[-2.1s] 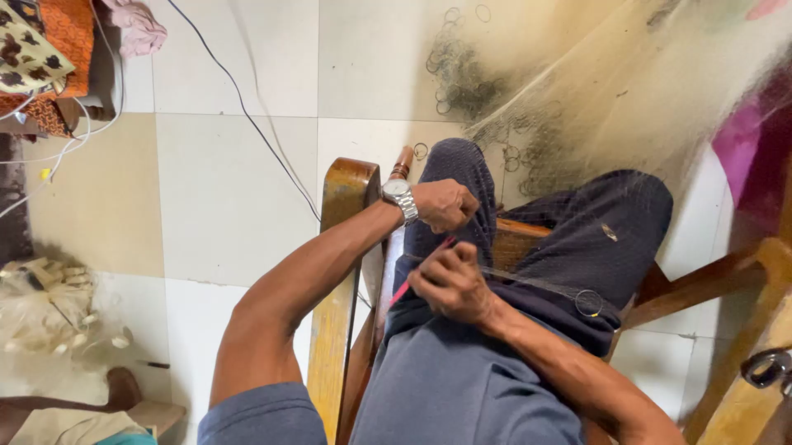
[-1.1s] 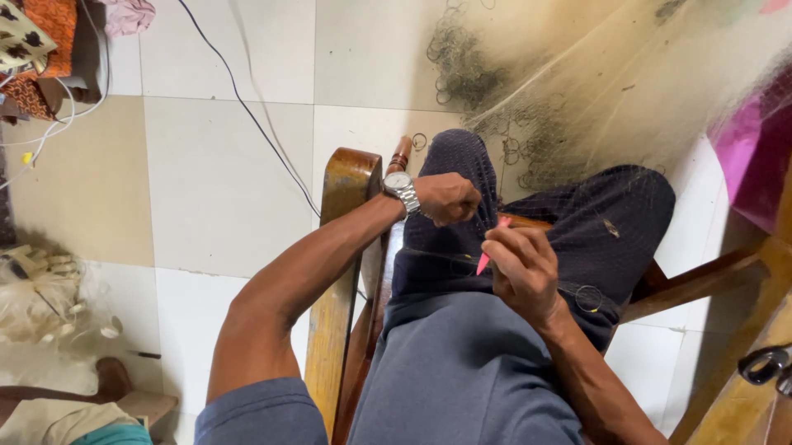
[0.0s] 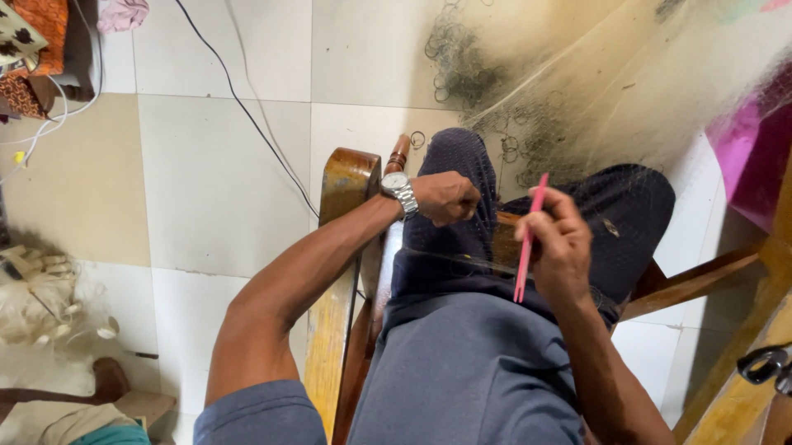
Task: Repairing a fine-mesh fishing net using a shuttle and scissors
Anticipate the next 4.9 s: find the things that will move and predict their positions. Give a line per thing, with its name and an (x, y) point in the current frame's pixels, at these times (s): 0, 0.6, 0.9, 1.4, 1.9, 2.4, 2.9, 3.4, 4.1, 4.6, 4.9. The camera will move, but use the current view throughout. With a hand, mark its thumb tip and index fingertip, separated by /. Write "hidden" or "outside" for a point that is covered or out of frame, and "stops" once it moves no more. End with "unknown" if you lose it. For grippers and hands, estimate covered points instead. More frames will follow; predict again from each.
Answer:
pink netting shuttle: (530, 237) (467, 275) (464, 275) (467, 273) (467, 270) (475, 250) (461, 273) (456, 269) (460, 253) (495, 221) (524, 193)
fine-mesh fishing net: (594, 106) (594, 106) (593, 106) (594, 105) (593, 105) (591, 105) (589, 105) (588, 103) (588, 103) (584, 99) (576, 97)
left hand: (467, 211)/(465, 217) (468, 215)/(466, 219) (469, 215)/(467, 218) (468, 213)/(466, 216) (473, 212)/(471, 216) (472, 215)/(468, 217) (471, 211)/(468, 215) (471, 209)/(467, 215) (483, 202)/(470, 214) (453, 179)/(455, 174) (440, 244)/(438, 234)
right hand: (532, 212)/(534, 193) (464, 254)/(459, 252) (461, 254)/(456, 253) (465, 252)/(460, 252) (466, 249)/(461, 246) (479, 234)/(475, 229) (460, 258)/(457, 259) (456, 256)/(451, 257) (464, 238)/(457, 241) (502, 208)/(497, 208) (529, 181)/(522, 184)

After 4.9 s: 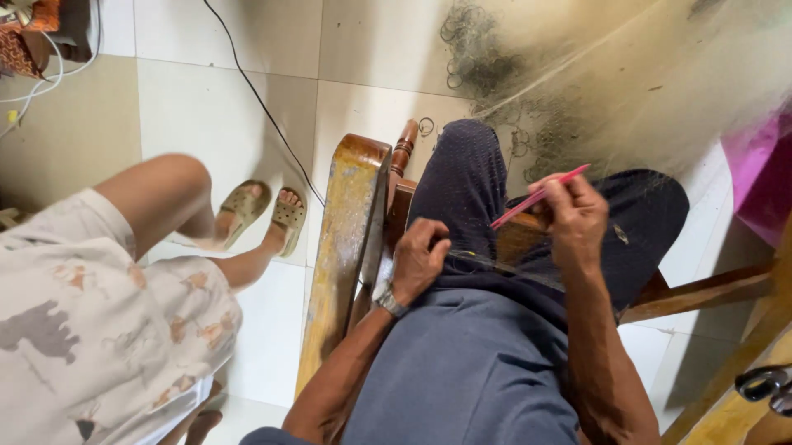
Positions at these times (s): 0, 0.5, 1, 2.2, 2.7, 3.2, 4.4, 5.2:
pink netting shuttle: (540, 195) (635, 150) (657, 133) (622, 228) (615, 208) (590, 204) (766, 79) (646, 137)
fine-mesh fishing net: (604, 99) (603, 99) (607, 99) (687, 71) (687, 71) (711, 47) (634, 91) (620, 92)
left hand: (448, 241)/(446, 231) (452, 246)/(460, 242) (455, 246)/(456, 247) (475, 307)/(518, 292) (548, 227)/(572, 221) (518, 207)/(534, 208) (443, 218)/(486, 205) (461, 199)/(465, 208)
right hand: (546, 183)/(537, 185) (657, 131)/(648, 138) (681, 119)/(672, 128) (639, 242)/(647, 253) (661, 229)/(651, 244) (589, 205)/(615, 220) (758, 98)/(730, 82) (662, 159)/(658, 146)

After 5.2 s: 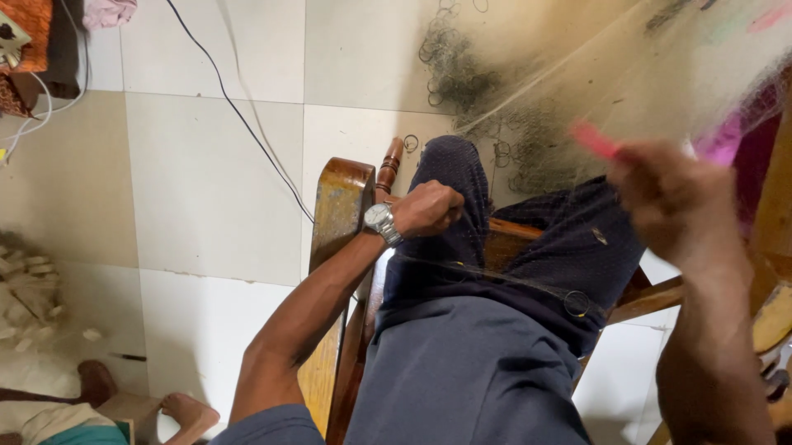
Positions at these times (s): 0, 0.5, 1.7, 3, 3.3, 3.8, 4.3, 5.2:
pink netting shuttle: (606, 147) (491, 243) (490, 239) (488, 247) (496, 247) (490, 251) (488, 250) (434, 197)
left hand: (446, 212)/(450, 221) (460, 215)/(458, 216) (460, 213)/(454, 216) (474, 216)/(476, 215) (442, 223)/(434, 193) (422, 240)/(421, 231) (431, 226)/(435, 213) (436, 214)/(435, 206)
right hand: (623, 166)/(618, 155) (504, 257)/(496, 247) (506, 251)/(499, 245) (497, 253)/(493, 247) (506, 253)/(501, 247) (497, 254)/(494, 251) (495, 254)/(491, 251) (425, 203)/(429, 205)

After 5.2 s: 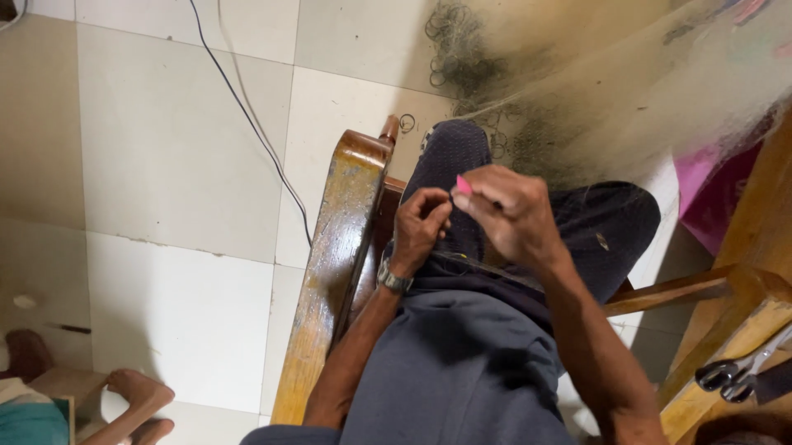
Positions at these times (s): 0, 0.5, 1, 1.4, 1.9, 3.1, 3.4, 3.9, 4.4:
pink netting shuttle: (465, 189) (447, 138) (358, 82) (397, 61) (428, 32) (477, 256) (478, 258) (469, 236) (469, 239)
left hand: (449, 204)/(449, 196) (454, 244)/(462, 234) (456, 240)/(465, 229) (442, 227)/(452, 220) (471, 224)/(472, 217) (463, 230)/(460, 233) (465, 227)/(463, 231) (467, 235)/(466, 236) (459, 234)/(465, 236)
right hand: (455, 195)/(459, 197) (441, 151)/(435, 163) (365, 111)/(344, 104) (394, 71)/(376, 74) (425, 47)/(405, 50) (481, 271)/(480, 264) (480, 273)/(481, 268) (469, 243)/(478, 225) (460, 231)/(465, 228)

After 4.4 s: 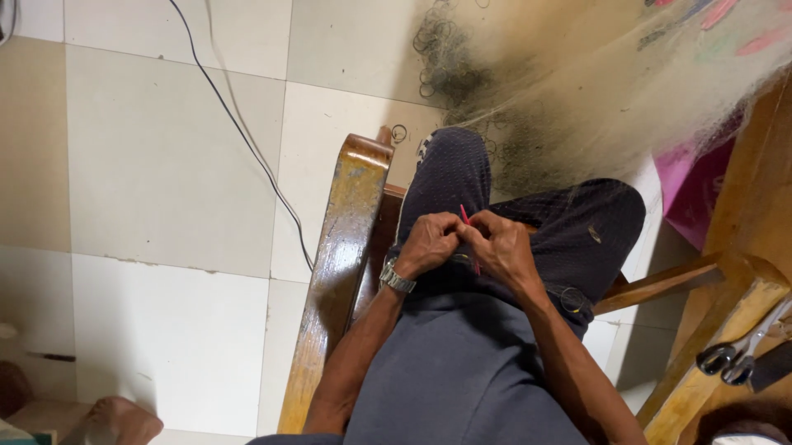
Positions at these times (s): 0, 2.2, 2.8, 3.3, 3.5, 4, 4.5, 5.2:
pink netting shuttle: (470, 237) (607, 54) (641, 65) (489, 62) (474, 56) (443, 44) (473, 259) (466, 270)
fine-mesh fishing net: (582, 106) (579, 109) (581, 117) (606, 109) (596, 114) (597, 106) (594, 119) (592, 122)
left hand: (460, 234)/(465, 235) (457, 226)/(472, 210) (450, 234)/(461, 228) (464, 233)/(464, 232) (466, 233)/(467, 232) (455, 231)/(458, 235) (463, 233)/(460, 234) (468, 229)/(465, 231)
right hand: (461, 230)/(466, 227) outside outside/(644, 25) outside/(448, 37) (394, 4)/(377, 14) (461, 47)/(447, 37) (477, 268)/(474, 263) (467, 266)/(468, 262)

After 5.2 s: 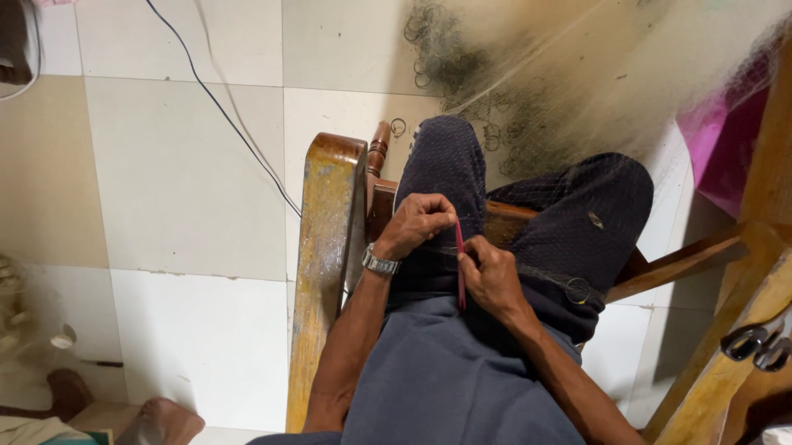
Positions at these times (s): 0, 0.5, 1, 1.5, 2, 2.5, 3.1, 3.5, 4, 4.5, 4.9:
pink netting shuttle: (460, 261) (453, 249) (451, 252) (551, 89) outside (474, 11) (683, 16) (545, 116) (638, 26) (578, 22) outside
fine-mesh fishing net: (577, 91) (577, 84) (570, 80) (531, 74) (521, 112) (522, 87) (565, 81) (563, 74) (568, 84) (551, 123) (555, 115)
left hand: (456, 218)/(454, 220) (455, 233)/(455, 233) (450, 235)/(453, 235) (448, 229)/(447, 236) (442, 221)/(442, 228) (443, 215)/(444, 205) (467, 276)/(472, 252) (468, 278)/(472, 256) (464, 251)/(468, 238) (469, 218)/(472, 206) (470, 222)/(471, 220)
right hand: (461, 256)/(462, 252) (455, 248)/(464, 233) (457, 228)/(459, 231) (567, 49)/(554, 56) outside outside outside (554, 130)/(543, 129) (638, 38)/(617, 37) (593, 25)/(564, 39) (633, 5)/(600, 23)

